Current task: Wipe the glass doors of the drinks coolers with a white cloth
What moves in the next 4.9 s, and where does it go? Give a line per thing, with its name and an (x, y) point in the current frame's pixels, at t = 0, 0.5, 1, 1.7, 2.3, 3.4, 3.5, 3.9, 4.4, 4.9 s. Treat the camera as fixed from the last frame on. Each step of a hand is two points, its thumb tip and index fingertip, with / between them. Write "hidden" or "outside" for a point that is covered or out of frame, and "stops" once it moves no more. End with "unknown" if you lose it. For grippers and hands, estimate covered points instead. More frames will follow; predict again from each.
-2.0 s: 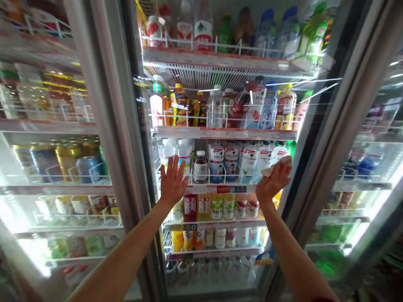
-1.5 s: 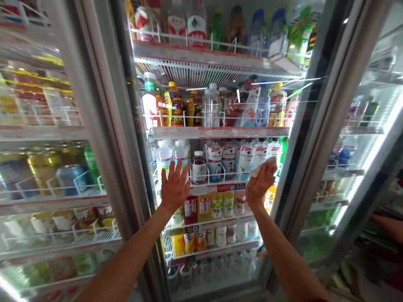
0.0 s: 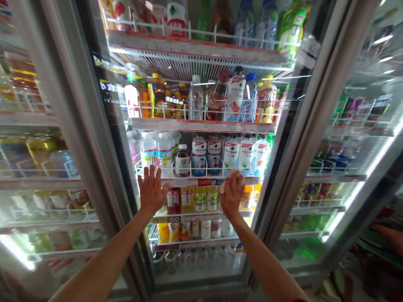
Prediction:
white cloth: (233, 179) (208, 178) (206, 166) (190, 170) (223, 171) (144, 168) (137, 166) (149, 158) (178, 150) (202, 166)
left hand: (168, 183)/(159, 170) (168, 183)/(159, 170) (177, 186)/(174, 171) (202, 172)/(196, 159) (220, 181)/(223, 168) (166, 176)/(158, 163) (160, 172)/(147, 159) (174, 168)/(169, 153) (185, 163)/(184, 149) (194, 174)/(202, 163)
right hand: (228, 191)/(230, 179) (212, 190)/(208, 178) (200, 185)/(201, 168) (248, 163)/(253, 148) (250, 164)/(252, 151) stops

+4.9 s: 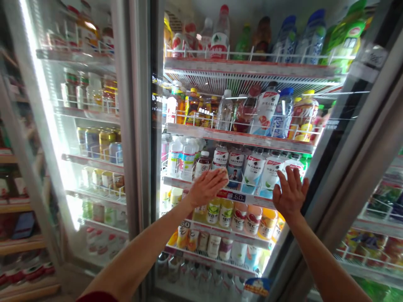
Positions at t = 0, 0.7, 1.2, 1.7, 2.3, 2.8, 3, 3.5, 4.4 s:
white cloth: (220, 176) (208, 160) (207, 154) (217, 166) (170, 155) (183, 168) (186, 165) (179, 143) (225, 154)
left hand: (210, 182)/(219, 172) (209, 175)/(212, 161) (211, 168)/(211, 154) (211, 175)/(215, 161) (186, 169)/(181, 154) (188, 179)/(189, 167) (192, 178)/(195, 167) (196, 159)/(194, 143) (217, 165)/(226, 152)
right hand: (275, 185)/(278, 171) (271, 183)/(276, 168) (262, 174)/(268, 159) stops

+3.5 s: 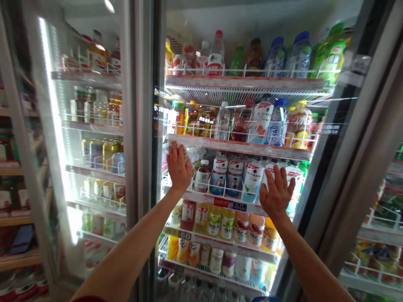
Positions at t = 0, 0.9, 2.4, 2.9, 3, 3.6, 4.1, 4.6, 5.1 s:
white cloth: (179, 154) (223, 164) (182, 126) (212, 151) (226, 161) (197, 190) (161, 170) (163, 174) (204, 187)
left hand: (196, 168)/(193, 153) (216, 174)/(225, 162) (201, 142)/(198, 123) (209, 163)/(215, 149) (221, 176)/(232, 166) (194, 200)/(203, 192) (177, 182)/(172, 169) (177, 187)/(172, 174) (198, 195)/(204, 185)
right hand: (263, 184)/(267, 170) (263, 185)/(267, 170) (264, 184)/(267, 170) (260, 179)/(265, 165) (255, 169)/(259, 154) unknown

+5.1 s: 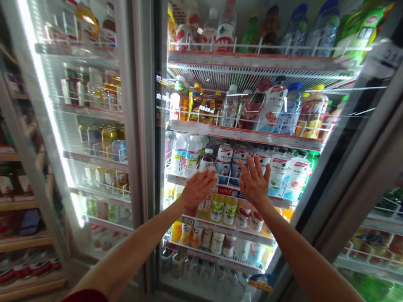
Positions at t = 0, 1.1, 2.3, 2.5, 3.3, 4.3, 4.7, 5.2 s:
white cloth: (210, 174) (245, 138) (310, 149) (280, 147) (221, 134) (199, 175) (197, 141) (185, 109)
left hand: (204, 183)/(210, 173) (254, 164)/(268, 151) (295, 163)/(316, 159) (271, 160)/(288, 151) (219, 151)/(230, 139) (194, 185)/(203, 179) (194, 160)/(203, 150) (197, 132)/(200, 113)
right hand: (241, 176)/(238, 162) (313, 175)/(327, 158) (349, 159)/(372, 138) (324, 152)/(342, 131) (261, 140)/(264, 122) (241, 150)/(239, 134) (242, 150)/(239, 135) (245, 149)/(245, 131)

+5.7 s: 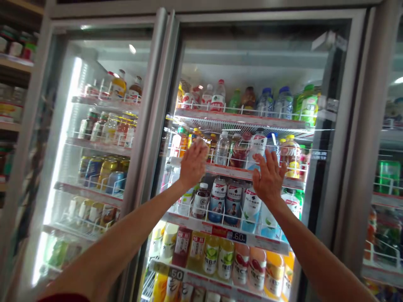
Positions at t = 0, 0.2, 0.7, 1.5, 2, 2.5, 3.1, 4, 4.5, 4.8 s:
white cloth: (200, 147) (214, 150) (195, 130) (214, 142) (182, 143) (197, 150) (219, 201) (188, 179) (210, 166) (222, 156)
left hand: (201, 162)/(206, 150) (210, 165)/(221, 154) (209, 142)/(211, 127) (214, 160)/(221, 149) (194, 158)/(195, 143) (200, 165)/(203, 152) (208, 208)/(220, 205) (193, 199)/(199, 188) (197, 180)/(195, 162) (194, 180)/(190, 165)
right hand: (253, 172)/(256, 156) (256, 171)/(259, 156) (259, 172)/(264, 156) (259, 172)/(262, 156) (259, 172)/(261, 157) (259, 172)/(261, 157) (260, 172)/(260, 158) (259, 171)/(260, 158) (205, 185)/(205, 169) (227, 173)/(224, 160)

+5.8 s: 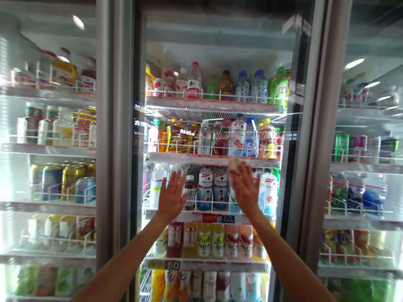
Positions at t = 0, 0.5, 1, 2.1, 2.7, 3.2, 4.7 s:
white cloth: (236, 166) (258, 181) (283, 195) (215, 228) (200, 199) (169, 199) (232, 206)
left hand: (185, 189)/(183, 174) (189, 195)/(187, 180) (190, 195)/(187, 181) (189, 220)/(187, 204) (159, 249)/(161, 228) (137, 256)/(139, 233) (188, 201)/(187, 184)
right hand: (237, 182)/(234, 171) (248, 196)/(249, 184) (260, 207)/(265, 195) (231, 236)/(223, 228) (205, 223)/(197, 214) (172, 227)/(163, 218) (240, 220)/(234, 212)

